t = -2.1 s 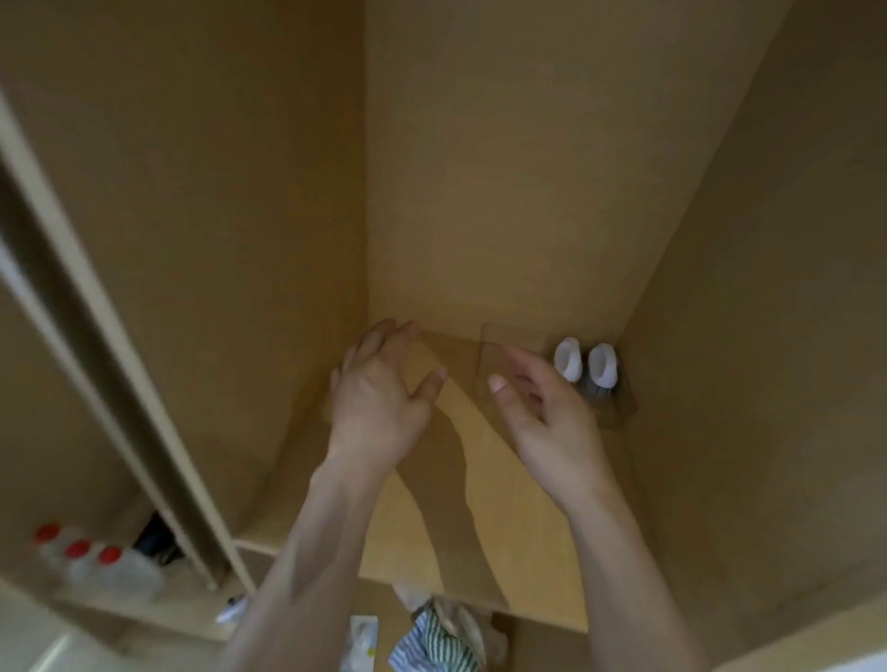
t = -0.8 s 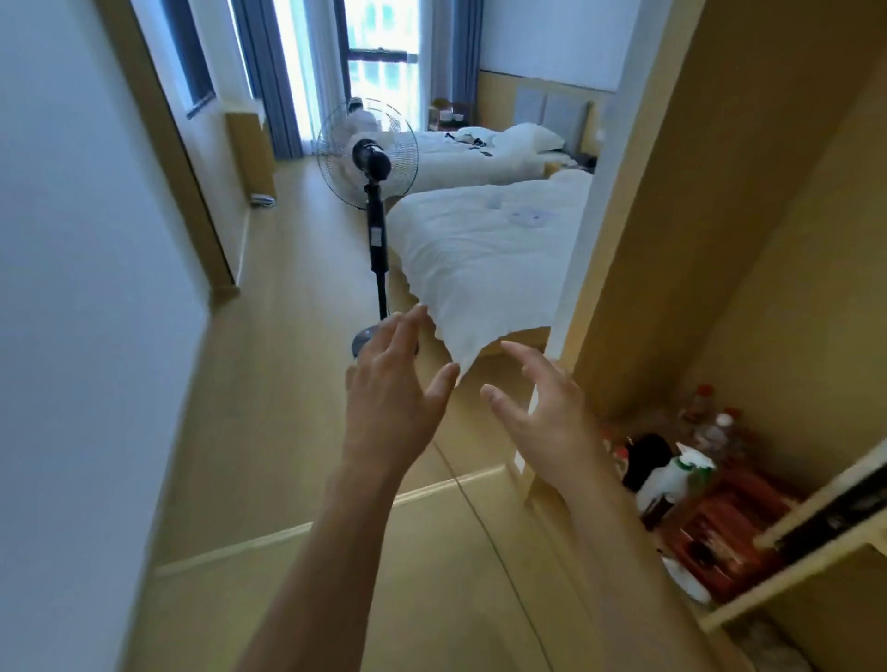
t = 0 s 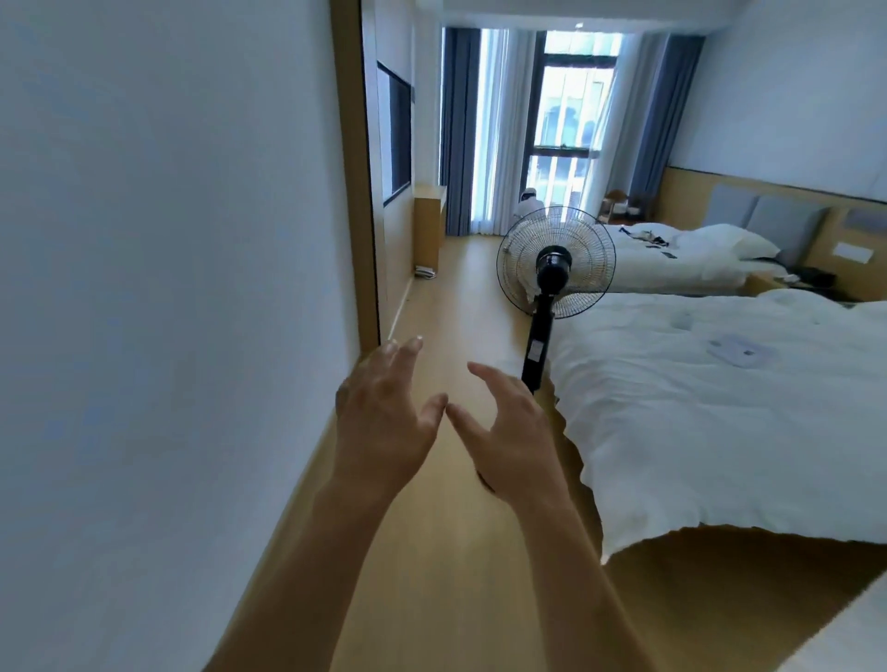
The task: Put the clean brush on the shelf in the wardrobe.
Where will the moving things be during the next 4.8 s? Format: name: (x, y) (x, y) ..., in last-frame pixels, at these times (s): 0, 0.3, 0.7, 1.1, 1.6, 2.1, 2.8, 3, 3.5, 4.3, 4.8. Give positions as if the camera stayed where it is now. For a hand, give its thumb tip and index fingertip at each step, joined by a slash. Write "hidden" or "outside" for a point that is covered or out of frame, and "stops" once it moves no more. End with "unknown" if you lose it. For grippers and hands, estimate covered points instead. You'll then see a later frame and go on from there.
left hand: (444, 392)/(416, 337) (438, 310)/(418, 277) (432, 269)/(423, 252) (415, 227)/(411, 214) (414, 216)/(411, 205) (418, 203)/(413, 193) (438, 199)/(437, 191) (448, 203)/(448, 194) (485, 194)/(486, 186) (545, 193)/(548, 188) (573, 197)/(578, 192)
right hand: (448, 401)/(467, 358) (447, 320)/(457, 291) (437, 288)/(446, 267) (417, 243)/(427, 230) (415, 225)/(424, 215) (423, 209)/(429, 202) (440, 200)/(449, 195) (451, 204)/(459, 200) (488, 194)/(495, 191) (546, 197)/(555, 197) (575, 200)/(584, 199)

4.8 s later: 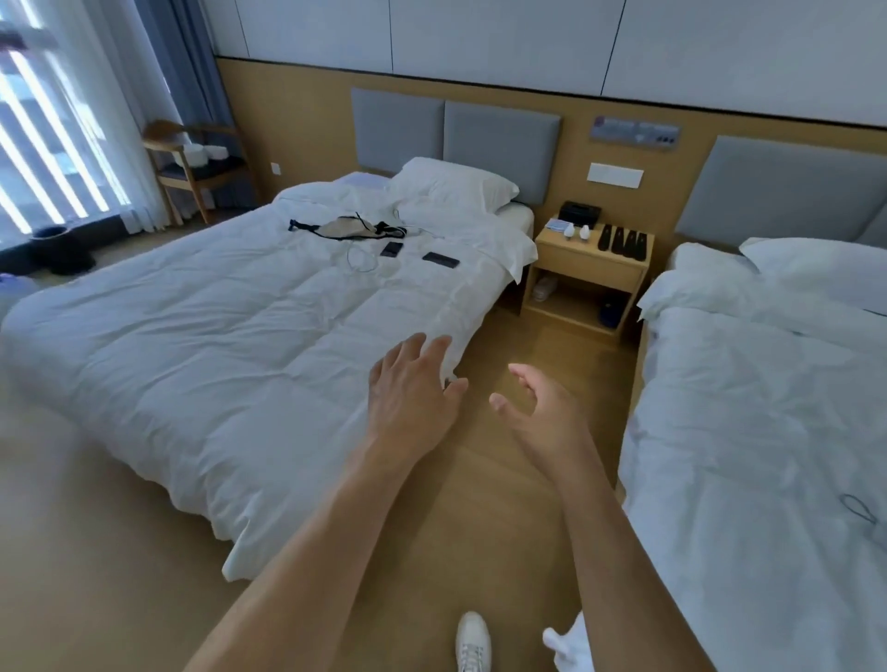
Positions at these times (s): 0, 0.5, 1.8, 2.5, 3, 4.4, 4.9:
white oval scrub brush: (570, 231) (570, 231) (570, 231) (570, 231) (568, 230) (685, 153) (733, 136)
white oval scrub brush: (585, 233) (585, 233) (585, 233) (585, 233) (585, 233) (686, 161) (724, 143)
left hand: (464, 373)/(446, 328) (510, 239)/(497, 215) (585, 165)/(582, 154) (586, 190)/(581, 186) (568, 217)/(565, 220) (682, 141)/(679, 145) (718, 119)/(718, 121)
right hand: (492, 390)/(511, 358) (513, 254)/(524, 239) (596, 171)/(605, 166) (603, 185)/(609, 185) (596, 211)/(593, 216) (686, 158)/(690, 155) (718, 137)/(722, 134)

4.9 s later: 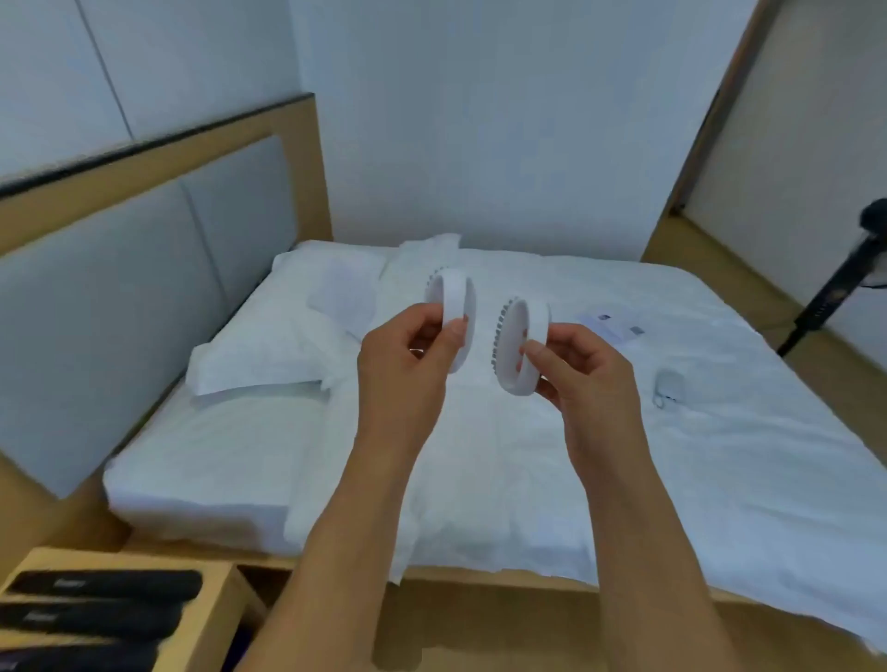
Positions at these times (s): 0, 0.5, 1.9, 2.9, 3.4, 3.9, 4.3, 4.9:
white oval scrub brush: (452, 317) (819, 398) outside outside outside outside outside outside
white oval scrub brush: (520, 345) outside outside outside outside outside outside outside
left hand: (457, 321)/(465, 324) (863, 401)/outside outside outside outside outside outside outside
right hand: (529, 348)/(527, 337) outside outside outside outside outside outside outside

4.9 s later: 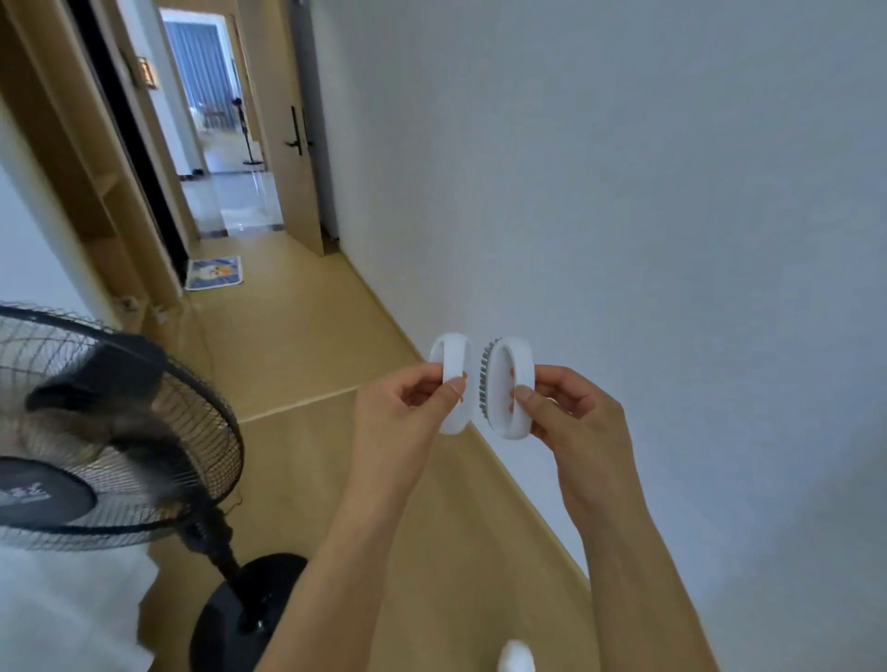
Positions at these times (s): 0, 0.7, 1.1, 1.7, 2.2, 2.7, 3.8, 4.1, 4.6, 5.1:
white oval scrub brush: (450, 381) (424, 224) (396, 196) (327, 168) (284, 144) (266, 147) (200, 124) (177, 127) (127, 127) (85, 133)
white oval scrub brush: (509, 387) (454, 227) (422, 200) (344, 173) (299, 145) (276, 147) (209, 125) (185, 127) (136, 126) (92, 131)
left hand: (459, 381)/(465, 375) (426, 222)/(428, 218) (397, 195)/(399, 191) (328, 168)/(330, 163) (284, 142)/(286, 141) (265, 146)/(266, 143) (203, 125)/(199, 122) (182, 128)/(174, 125) (130, 128)/(123, 123) (88, 134)/(78, 128)
right hand: (520, 394)/(514, 375) (458, 230)/(456, 218) (426, 202)/(423, 192) (347, 175)/(345, 167) (300, 148)/(298, 139) (278, 147)/(276, 142) (210, 128)/(207, 121) (187, 130)/(183, 123) (137, 127)/(132, 122) (93, 133)/(88, 128)

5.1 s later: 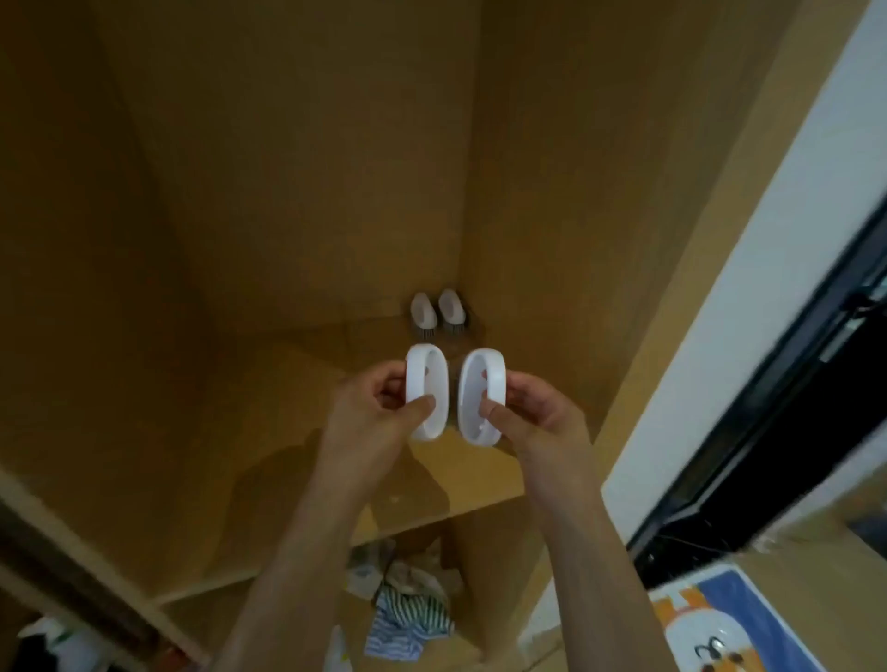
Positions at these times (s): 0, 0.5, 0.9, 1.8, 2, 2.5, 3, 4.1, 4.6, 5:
white oval scrub brush: (427, 392) (407, 306) (402, 296) (370, 314) (365, 312) (362, 314) hidden hidden hidden (358, 314)
white oval scrub brush: (482, 396) (482, 312) (460, 286) (446, 279) (442, 274) (442, 269) (433, 273) (395, 283) (395, 305) (390, 302)
left hand: (439, 401)/(422, 366) (405, 311)/(394, 296) (403, 292)/(394, 295) (376, 332)/(366, 307) (366, 333)/(360, 298) (367, 330)/(350, 297) (415, 310)/(402, 261) (407, 327)/(392, 272) (401, 335)/(393, 301) (397, 327)/(387, 296)
right hand: (479, 403)/(485, 374) (474, 338)/(478, 313) (460, 314)/(462, 292) (453, 310)/(454, 289) (448, 303)/(447, 284) (448, 295)/(446, 279) (439, 298)/(435, 277) (428, 307)/(427, 295) (443, 301)/(438, 289) (440, 302)/(434, 288)

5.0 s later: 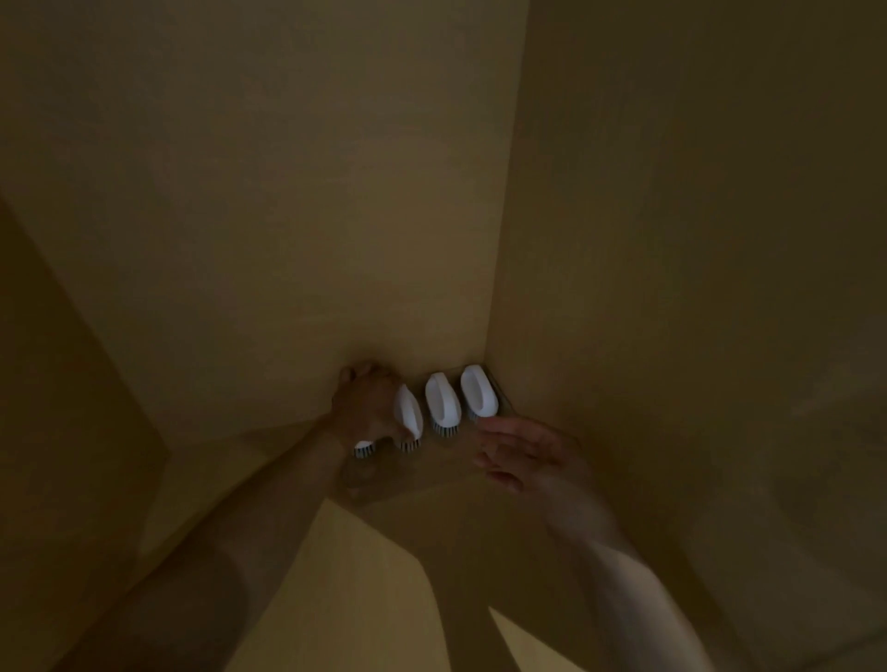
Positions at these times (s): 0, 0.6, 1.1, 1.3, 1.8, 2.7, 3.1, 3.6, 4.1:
left hand: (416, 436)/(402, 387) (412, 433)/(398, 381) (389, 352)/(372, 316) (366, 356)/(343, 315) (314, 594)/(242, 508) unknown
right hand: (487, 446)/(477, 425) (480, 427)/(474, 409) (452, 374)/(449, 350) (403, 367)/(412, 331) (381, 601)/(376, 483) unknown

